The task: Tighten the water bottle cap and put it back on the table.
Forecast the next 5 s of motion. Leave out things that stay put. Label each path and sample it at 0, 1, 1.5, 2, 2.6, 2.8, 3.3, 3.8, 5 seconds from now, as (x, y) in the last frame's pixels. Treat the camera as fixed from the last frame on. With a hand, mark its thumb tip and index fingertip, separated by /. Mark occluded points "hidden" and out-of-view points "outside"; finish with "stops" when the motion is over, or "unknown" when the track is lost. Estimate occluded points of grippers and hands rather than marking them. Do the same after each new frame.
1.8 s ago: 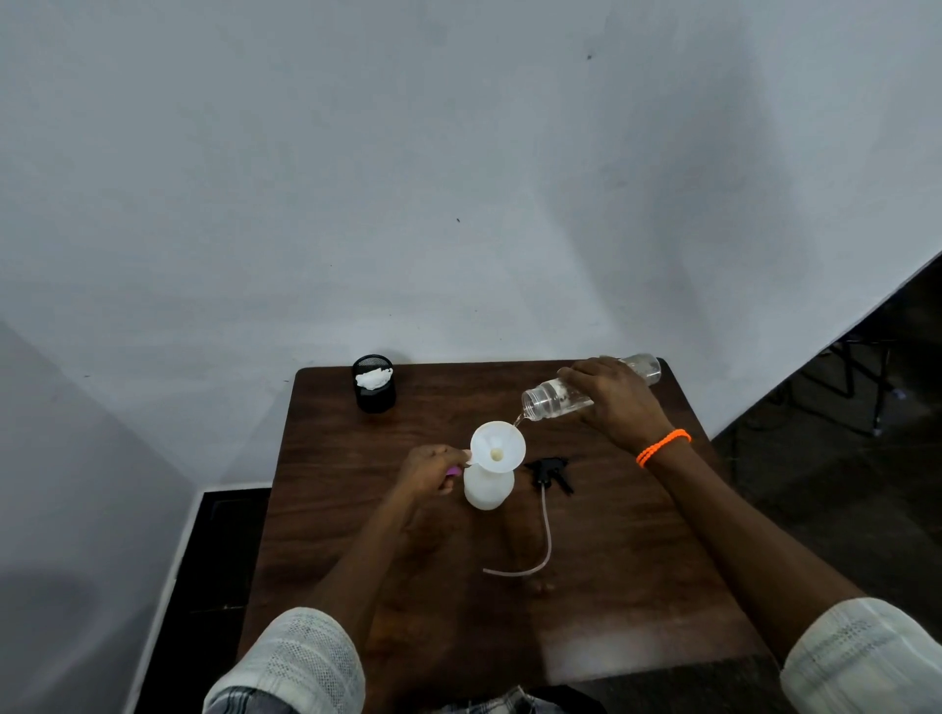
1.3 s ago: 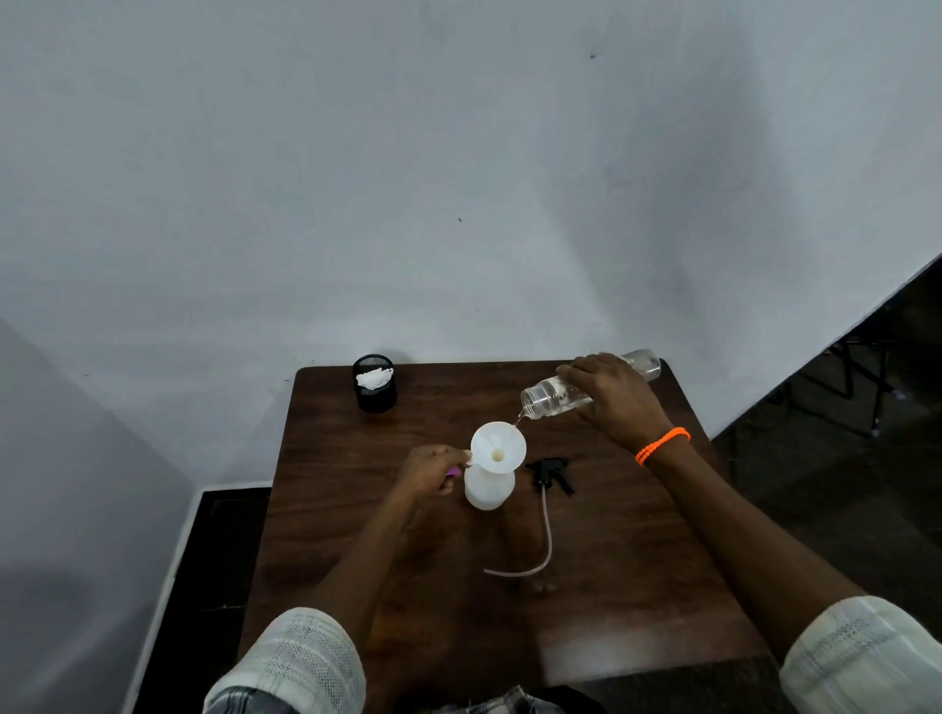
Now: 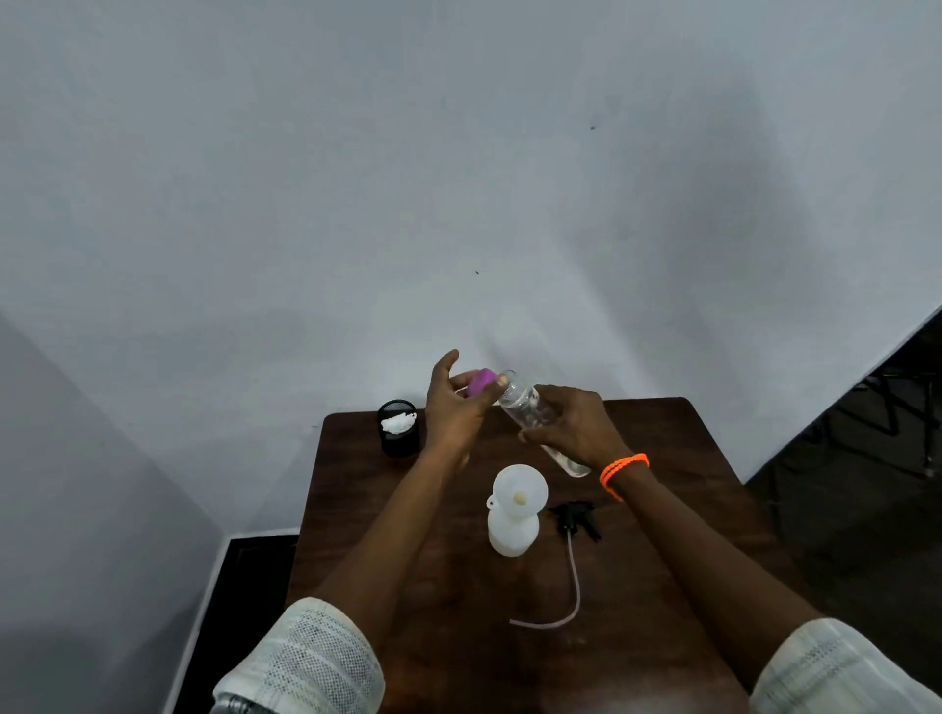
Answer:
clear plastic water bottle: (543, 424) (540, 426) (538, 413) (533, 417) (536, 416) (535, 414) (535, 412) (535, 414) (476, 410)
purple bottle cap: (481, 384) (517, 364) (532, 347) (520, 348) (525, 351) (528, 346) (534, 345) (524, 348) (478, 368)
left hand: (503, 379)/(463, 355) (519, 366)/(507, 355) (517, 345)/(517, 341) (545, 355)/(515, 338) (521, 347)/(524, 346) (530, 355)/(507, 345) (516, 349)/(519, 346) (548, 360)/(517, 341) (488, 385)/(479, 359)
right hand: (522, 440)/(535, 414) (516, 426)/(528, 406) (516, 411)/(530, 388) (514, 409)/(526, 389) (517, 413)/(526, 388) (515, 408)/(528, 389) (517, 406)/(530, 387) (516, 404)/(525, 385) (470, 398)/(476, 374)

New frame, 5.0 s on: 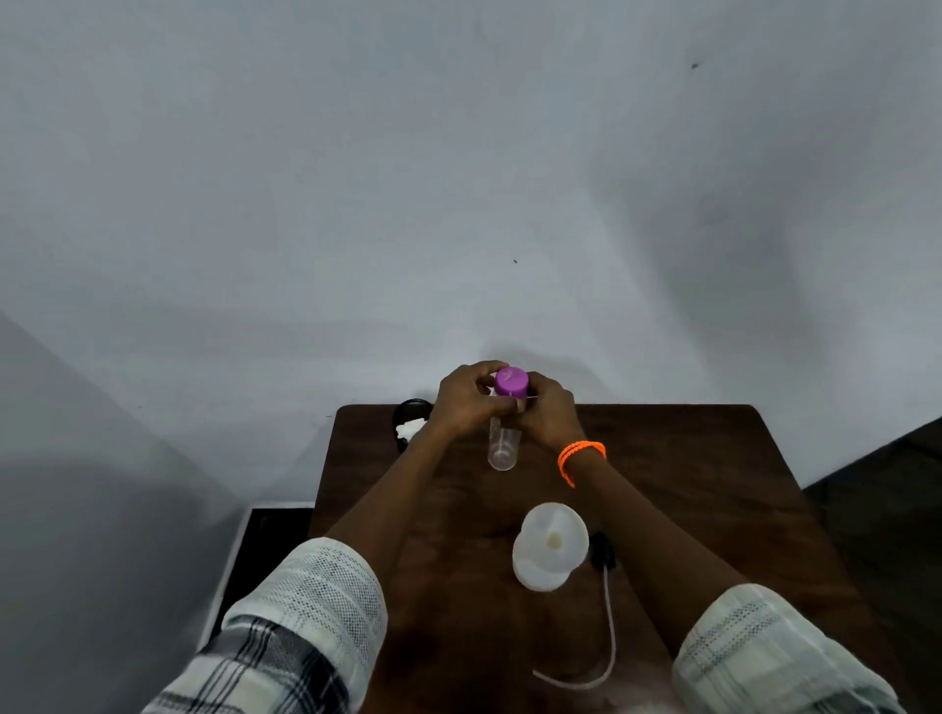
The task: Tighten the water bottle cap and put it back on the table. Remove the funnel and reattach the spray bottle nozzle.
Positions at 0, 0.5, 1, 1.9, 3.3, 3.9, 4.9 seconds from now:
white plastic funnel: (555, 536) (555, 536) (555, 536) (555, 536) (556, 536) (557, 471) (550, 441)
left hand: (523, 406)/(513, 370) (498, 402)/(490, 374) (507, 402)/(487, 374) (506, 478)/(504, 498) (522, 545)/(524, 547) (528, 468)/(526, 473) (535, 456)/(541, 452)
right hand: (499, 416)/(509, 384) (488, 408)/(494, 385) (491, 416)/(500, 387) (560, 483)/(565, 474) (583, 521)/(580, 520) (585, 460)/(581, 465) (545, 464)/(557, 434)

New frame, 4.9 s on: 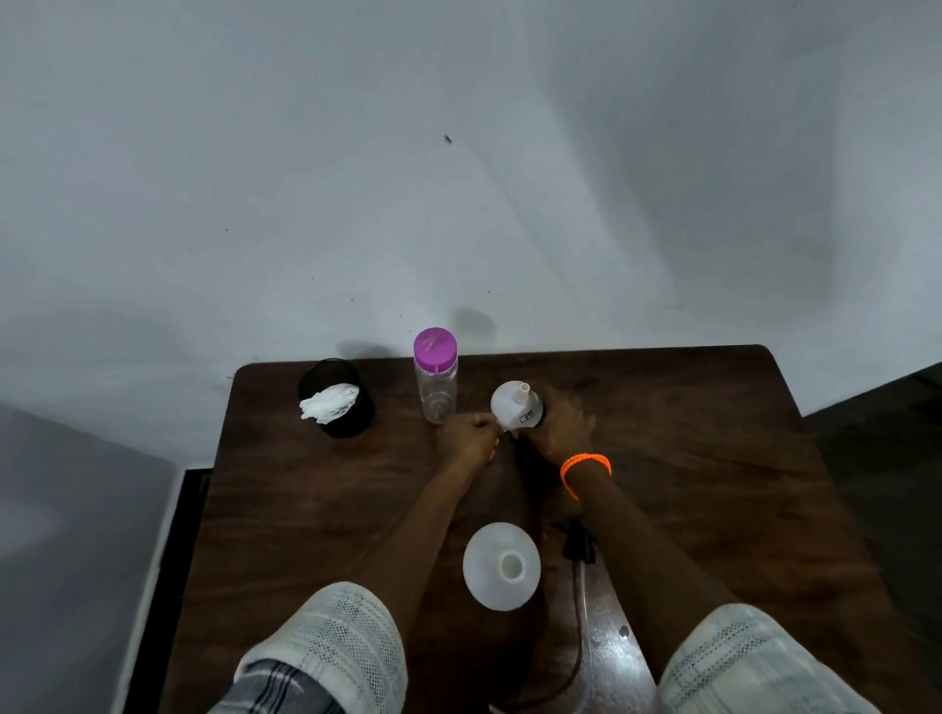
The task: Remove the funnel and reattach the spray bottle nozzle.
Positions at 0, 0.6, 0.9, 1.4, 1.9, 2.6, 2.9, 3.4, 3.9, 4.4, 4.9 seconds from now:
white plastic funnel: (515, 405) (517, 425) stops
white spray bottle body: (502, 565) (502, 565) (500, 559) (514, 559) (511, 585) (491, 557) (496, 558) (468, 545) (453, 516) (464, 513) (475, 512)
black spray nozzle with tube: (578, 540) (578, 540) (590, 533) (609, 518) (709, 373) (601, 262) (543, 305) (560, 326) (717, 448) (667, 401) (517, 437)
left hand: (496, 425)/(503, 421) (504, 501)/(500, 496) (479, 591)/(491, 525) (532, 624)/(517, 521) (542, 654)/(515, 561) (514, 646)/(469, 542) (495, 638)/(464, 547) (505, 632)/(440, 530) (501, 584)/(427, 500) (506, 591)/(453, 486) (517, 589)/(461, 483)
right hand: (509, 433)/(524, 392) (608, 509)/(618, 493) (572, 543)/(600, 535) (582, 540)/(624, 527) (674, 419)/(722, 385) (559, 343)/(652, 248) (506, 386)/(583, 298) (528, 406)/(601, 342) (653, 464)/(661, 474) (624, 452)/(637, 424) (515, 499)/(526, 417)

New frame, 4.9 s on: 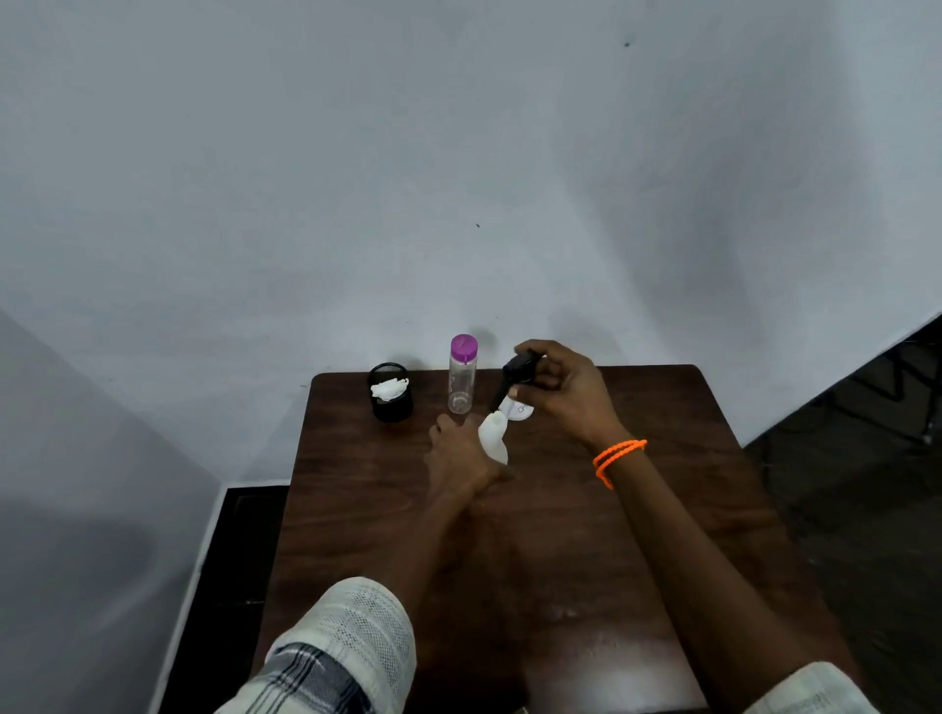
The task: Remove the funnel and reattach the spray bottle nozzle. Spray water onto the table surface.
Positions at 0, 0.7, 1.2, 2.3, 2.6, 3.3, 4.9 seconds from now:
white spray bottle body: (490, 445) (504, 454) (512, 460) (516, 477) (513, 484) (505, 486) (487, 631)
black spray nozzle with tube: (517, 372) (506, 410) (513, 411) (515, 423) (516, 429) (504, 422) (435, 547)
left hand: (518, 475)/(482, 421) (531, 478)/(492, 433) (539, 484)/(510, 435) (547, 504)/(512, 434) (547, 512)/(515, 451) (536, 494)/(502, 440) (467, 618)/(484, 623)
right hand: (516, 397)/(521, 355) (495, 436)/(512, 403) (506, 439)/(525, 412) (510, 450)/(530, 400) (496, 451)/(539, 429) (493, 449)/(524, 440) (403, 571)/(425, 565)

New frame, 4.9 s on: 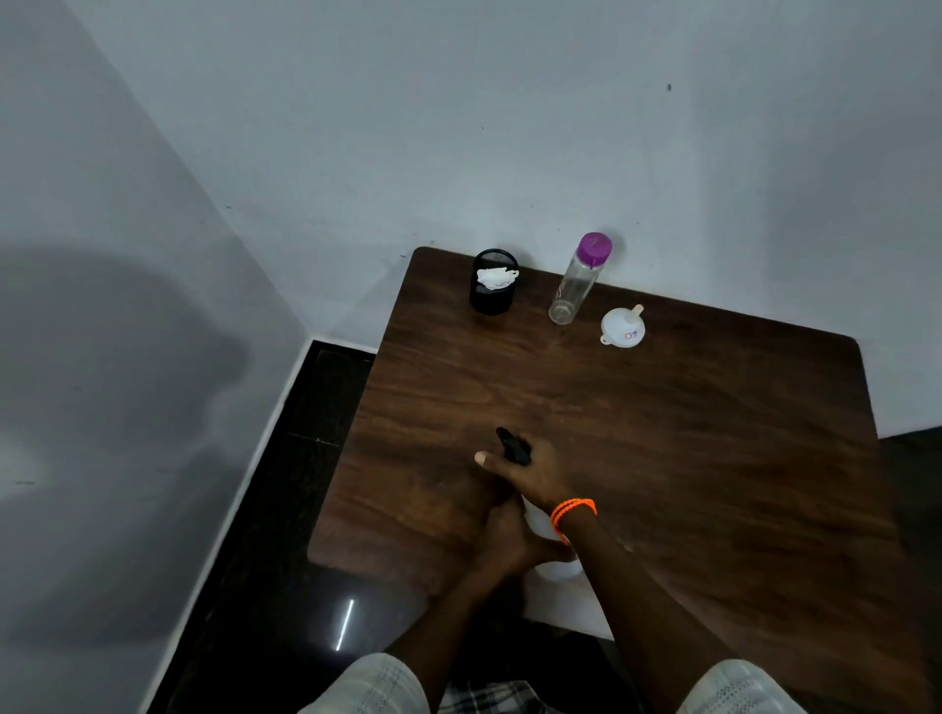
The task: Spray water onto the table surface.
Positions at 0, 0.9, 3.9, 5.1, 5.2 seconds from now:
white spray bottle body: (548, 537) (589, 556) (744, 475) (723, 333) (721, 332)
black spray nozzle with tube: (514, 446) (590, 461) (808, 414) (762, 296) (764, 293)
left hand: (534, 521)/(542, 528) (608, 590)/(593, 526) (774, 481)/(722, 473) (740, 354)/(701, 335) (734, 356)/(697, 337)
right hand: (478, 459)/(499, 459) (548, 453)/(561, 467) (736, 432)/(756, 436) (732, 332)/(746, 311) (730, 333)/(748, 307)

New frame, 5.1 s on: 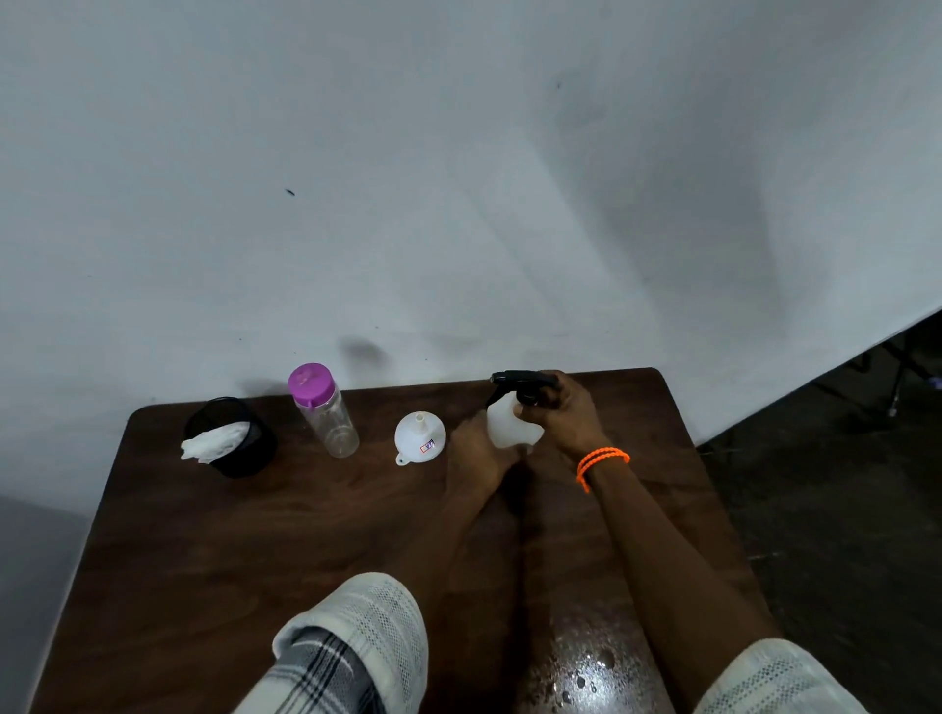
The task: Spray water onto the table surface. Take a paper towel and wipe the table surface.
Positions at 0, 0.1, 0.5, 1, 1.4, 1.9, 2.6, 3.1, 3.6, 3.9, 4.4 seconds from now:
white folded paper towel: hidden hidden hidden hidden (209, 446) (215, 449) (198, 443) (220, 463) (230, 513) (211, 544) (199, 552)
left hand: (535, 445)/(499, 424) (531, 448)/(497, 427) (446, 477)/(430, 466) (194, 476)/(207, 480) (191, 455)/(198, 459) (187, 449)/(195, 460) (172, 444)/(182, 480) (193, 445)/(198, 476) (211, 492)/(228, 491) (176, 543)/(177, 533) (168, 604)/(179, 557)
right hand: (521, 419)/(528, 392) (518, 423)/(527, 388) (495, 447)/(508, 438) (236, 484)/(237, 487) (219, 460)/(218, 467) (225, 472)/(219, 469) (210, 450)/(215, 449) (244, 466)/(235, 468) (277, 513)/(261, 522) (276, 553)/(261, 542) (189, 615)/(194, 560)

